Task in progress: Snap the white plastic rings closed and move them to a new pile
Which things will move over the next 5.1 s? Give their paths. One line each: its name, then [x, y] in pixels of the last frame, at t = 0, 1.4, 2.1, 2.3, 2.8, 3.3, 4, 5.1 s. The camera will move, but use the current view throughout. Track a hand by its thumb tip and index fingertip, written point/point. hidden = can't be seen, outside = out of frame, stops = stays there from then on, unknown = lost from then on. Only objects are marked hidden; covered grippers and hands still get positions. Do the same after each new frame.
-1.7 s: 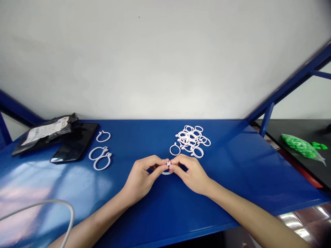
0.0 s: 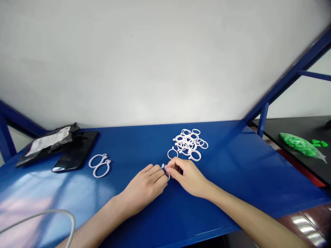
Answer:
white plastic ring: [164, 174] [166, 175] [189, 147] hidden hidden hidden hidden hidden
white plastic ring: [96, 161] [96, 161] [108, 152] [111, 150] [162, 170] [165, 171] [166, 178] [183, 144]
white plastic ring: [101, 170] [101, 170] [101, 170] [101, 170] [101, 170] [101, 170] [101, 170] [137, 152]
left hand: [167, 180]/[166, 186] [158, 173]/[162, 182] [109, 151]/[104, 147] [111, 150]/[114, 145] [158, 171]/[162, 169] [165, 171]/[165, 172] [166, 178]/[170, 182] [138, 153]/[143, 147]
right hand: [166, 168]/[167, 173] [166, 176]/[167, 180] [186, 144]/[187, 143] [184, 145]/[184, 143] [168, 171]/[164, 164] [166, 171]/[166, 173] [167, 177]/[168, 181] [179, 153]/[177, 142]

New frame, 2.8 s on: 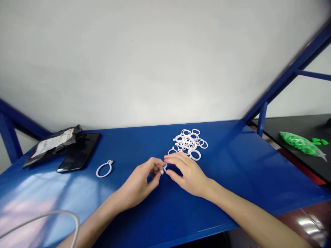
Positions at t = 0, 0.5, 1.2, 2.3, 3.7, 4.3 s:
white plastic ring: [162, 169] [165, 170] [166, 177] [183, 144] hidden hidden
white plastic ring: [104, 170] [104, 170] [104, 170] [138, 153] [166, 174] [183, 148]
left hand: [159, 171]/[162, 169] [165, 171]/[165, 172] [166, 177]/[170, 181] [139, 154]/[144, 148] [164, 173]/[164, 177] [156, 164]/[157, 156]
right hand: [168, 170]/[164, 164] [166, 171]/[166, 173] [167, 176]/[168, 180] [179, 153]/[177, 142] [167, 173]/[167, 178] [180, 148]/[180, 150]

